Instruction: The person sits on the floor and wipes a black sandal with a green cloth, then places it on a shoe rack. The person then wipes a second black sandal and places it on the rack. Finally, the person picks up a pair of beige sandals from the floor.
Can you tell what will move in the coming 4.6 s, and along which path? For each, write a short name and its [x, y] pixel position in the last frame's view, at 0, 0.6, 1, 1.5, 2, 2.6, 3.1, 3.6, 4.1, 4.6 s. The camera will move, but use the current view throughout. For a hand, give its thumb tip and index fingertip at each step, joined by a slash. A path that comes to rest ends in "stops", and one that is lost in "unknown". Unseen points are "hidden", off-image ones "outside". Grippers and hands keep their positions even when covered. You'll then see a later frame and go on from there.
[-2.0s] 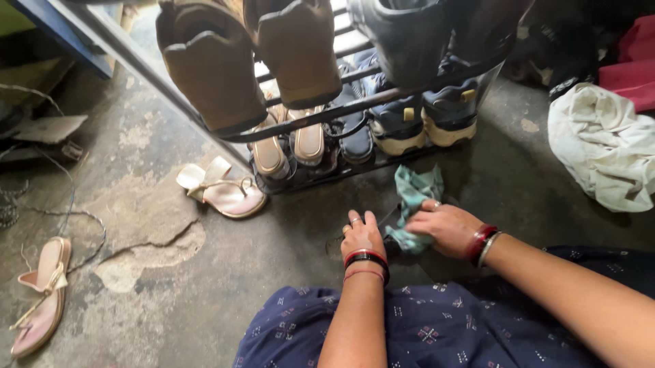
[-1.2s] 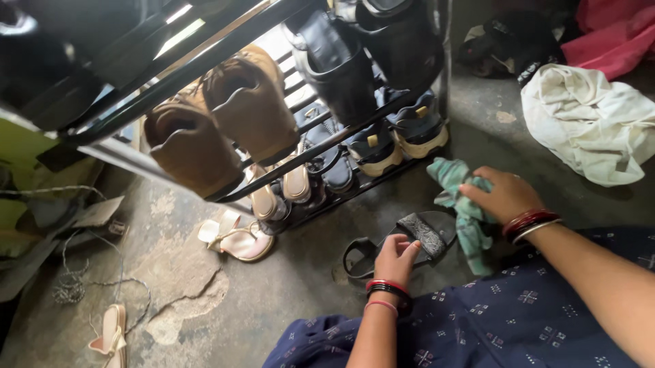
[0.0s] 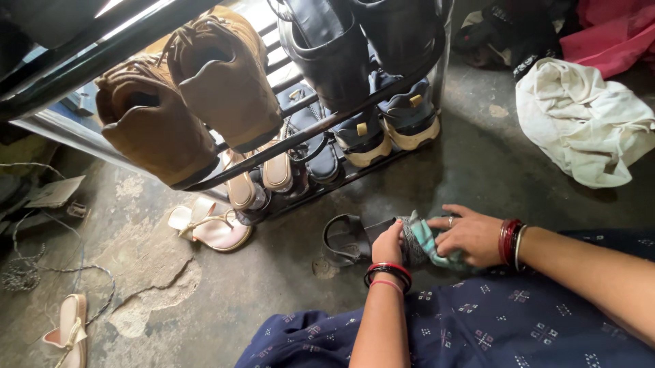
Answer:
black sandal with patterned strap: [381, 240] [379, 238] [379, 233] [360, 232] [343, 212] [333, 231] [334, 222] [338, 224] [360, 222] [346, 238]
green checked cloth: [430, 243] [432, 232] [450, 239] [478, 200] [472, 212] [472, 214] [459, 206] [399, 182] [355, 172] [319, 203]
left hand: [397, 221]/[403, 234] [398, 223]/[403, 235] [405, 235]/[403, 238] [325, 230]/[339, 221] [315, 226]/[328, 213] [309, 227]/[320, 214] [317, 227]/[325, 216] [347, 219]/[344, 203] [351, 216]/[369, 221] [335, 241]/[322, 222]
right hand: [468, 256]/[447, 259] [460, 254]/[434, 256] [475, 234]/[455, 238] [482, 192]/[479, 180] [471, 206]/[467, 195] [468, 206]/[469, 197] [454, 222]/[463, 170] [421, 209]/[409, 165] [356, 170]/[357, 151] [346, 209]/[328, 187]

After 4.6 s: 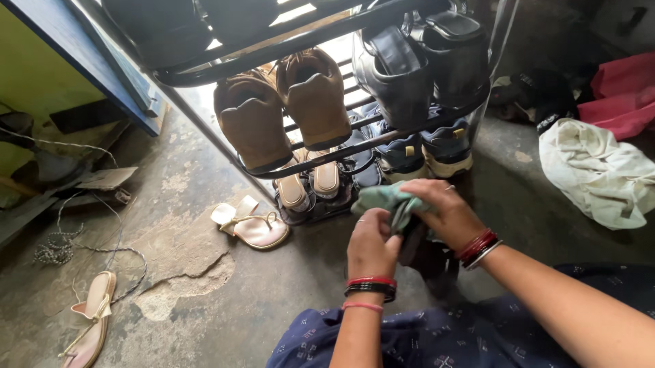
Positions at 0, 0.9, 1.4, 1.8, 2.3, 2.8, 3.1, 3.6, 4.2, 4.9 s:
black sandal with patterned strap: [407, 237] [389, 255] [389, 254] [395, 253] [380, 243] [386, 243] [391, 253] [398, 259] [393, 259] [395, 248]
green checked cloth: [391, 201] [405, 281] [422, 272] [606, 89] [590, 74] [514, 113] [394, 227] [384, 246] [370, 227] [413, 280]
left hand: [396, 239]/[387, 221] [352, 241]/[337, 237] [353, 242]/[339, 240] [352, 240]/[337, 236] [340, 242]/[327, 243] [347, 237]/[340, 236] [351, 240]/[345, 236] [351, 243]/[344, 239] stops
right hand: [413, 210]/[403, 189] [440, 275]/[417, 273] [455, 267]/[429, 265] [514, 193]/[490, 178] [509, 184]/[481, 171] [451, 208]/[432, 197] [443, 209]/[413, 185] [425, 232]/[391, 216] [419, 226]/[383, 209] [438, 261]/[415, 271]

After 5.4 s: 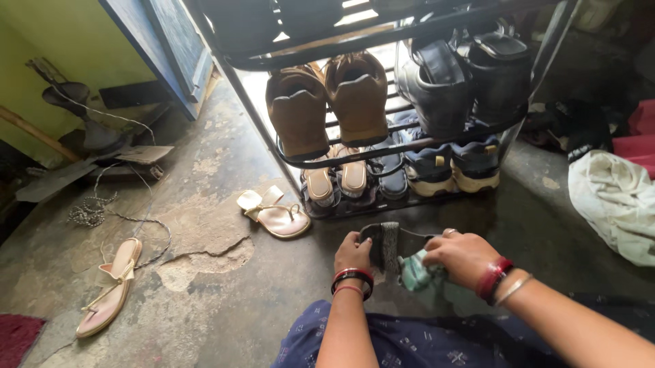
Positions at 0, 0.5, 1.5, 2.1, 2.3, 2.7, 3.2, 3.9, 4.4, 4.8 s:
black sandal with patterned strap: [407, 245] [398, 245] [410, 250] [420, 251] [417, 263] [415, 269] [396, 245] [401, 242] [393, 239] [408, 238]
green checked cloth: [421, 271] [418, 276] [445, 262] [477, 227] [527, 98] [459, 199] [466, 277] [474, 269] [387, 221] [461, 207]
left hand: [368, 237]/[361, 237] [368, 238]/[362, 238] [371, 241]/[365, 237] [372, 237]/[379, 225] [373, 232]/[385, 225] [393, 236]/[385, 220] [365, 224]/[354, 215] [368, 224]/[360, 213] [376, 234]/[367, 211] [395, 239]/[383, 206]
right hand: [442, 256]/[420, 260] [432, 252]/[411, 256] [479, 247]/[456, 252] [522, 217]/[487, 194] [511, 189]/[494, 178] [509, 195]/[476, 165] [494, 269]/[469, 265] [501, 265]/[469, 259] [429, 237]/[399, 220] [487, 226]/[475, 199]

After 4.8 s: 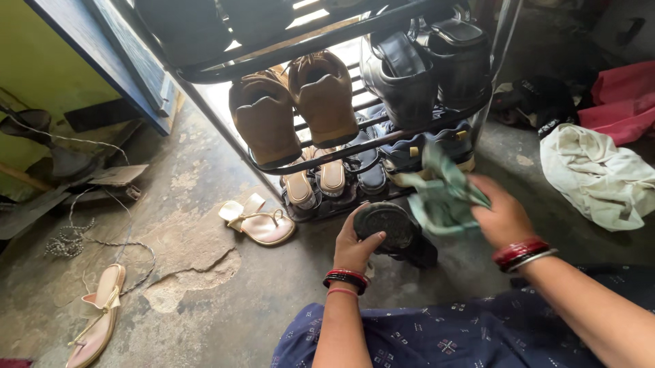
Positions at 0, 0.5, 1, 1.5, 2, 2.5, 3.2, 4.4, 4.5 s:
black sandal with patterned strap: [396, 233] [403, 230] [401, 237] [389, 234] [403, 240] [410, 255] [416, 267] [411, 266] [408, 273]
green checked cloth: [445, 196] [418, 207] [383, 193] [471, 240] [492, 253] [458, 277] [440, 240] [459, 263] [452, 259]
left hand: [383, 236]/[369, 204] [395, 239]/[382, 206] [357, 213]/[369, 199] [357, 221]/[351, 206] [366, 231]/[364, 211] [366, 224]/[371, 210] [372, 231]/[372, 220] [383, 267]/[383, 255] [381, 266]/[382, 256]
right hand: [473, 213]/[458, 186] [442, 217]/[422, 208] [433, 221]/[400, 205] [498, 245]/[475, 241] [516, 234]/[486, 222] [488, 262]/[462, 256] [467, 231]/[438, 222] [412, 288]/[408, 272] [415, 291]/[404, 278]

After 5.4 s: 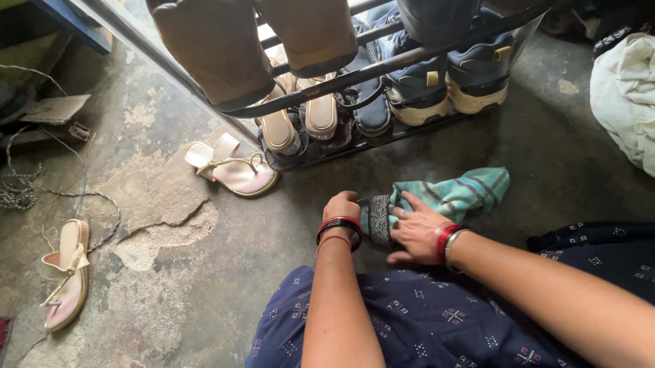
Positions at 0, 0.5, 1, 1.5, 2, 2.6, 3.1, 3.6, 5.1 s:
black sandal with patterned strap: [394, 222] [401, 216] [402, 214] [404, 214] [425, 206] [427, 204] [423, 213] [386, 191] [386, 187]
green checked cloth: [448, 198] [445, 175] [458, 187] [459, 186] [468, 176] [486, 189] [492, 188] [472, 198] [466, 188]
left hand: [349, 205]/[354, 194] [357, 196]/[357, 198] [382, 183]/[355, 183] [382, 184]/[359, 184] [375, 199]/[357, 192] [396, 205]/[377, 194] [387, 187]/[366, 180] [342, 174]/[335, 176] [344, 171]/[334, 170]
right hand: [393, 259]/[397, 233] [396, 251]/[387, 226] [394, 251]/[393, 222] [413, 219]/[410, 215] [442, 165]/[438, 161] [429, 205]/[432, 166] [430, 187]/[424, 174] [463, 185]/[464, 177] [448, 208]/[426, 196]

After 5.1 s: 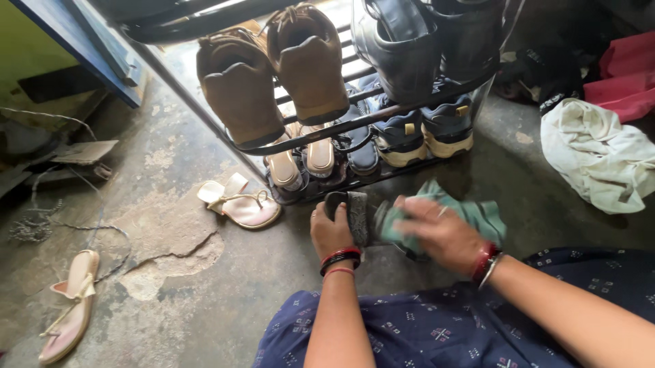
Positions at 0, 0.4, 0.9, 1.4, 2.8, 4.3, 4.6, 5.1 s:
black sandal with patterned strap: [377, 219] [355, 219] [372, 215] [382, 222] [380, 218] [382, 206] [397, 231] [387, 214]
green checked cloth: [445, 218] [509, 208] [492, 214] [436, 277] [391, 258] [419, 215] [393, 201] [406, 198]
left hand: [340, 205]/[331, 204] [317, 204]/[309, 207] [331, 204]/[325, 208] [337, 205]/[333, 206] [337, 202]/[336, 211] [366, 203]/[362, 192] [372, 205]/[362, 190] [365, 213]/[359, 196]
right hand: [431, 236]/[412, 225] [493, 222]/[478, 206] [493, 213]/[487, 190] [435, 259]/[428, 263] [390, 276]/[378, 260] [424, 200]/[424, 177] [395, 198]/[400, 162] [415, 192]/[409, 168]

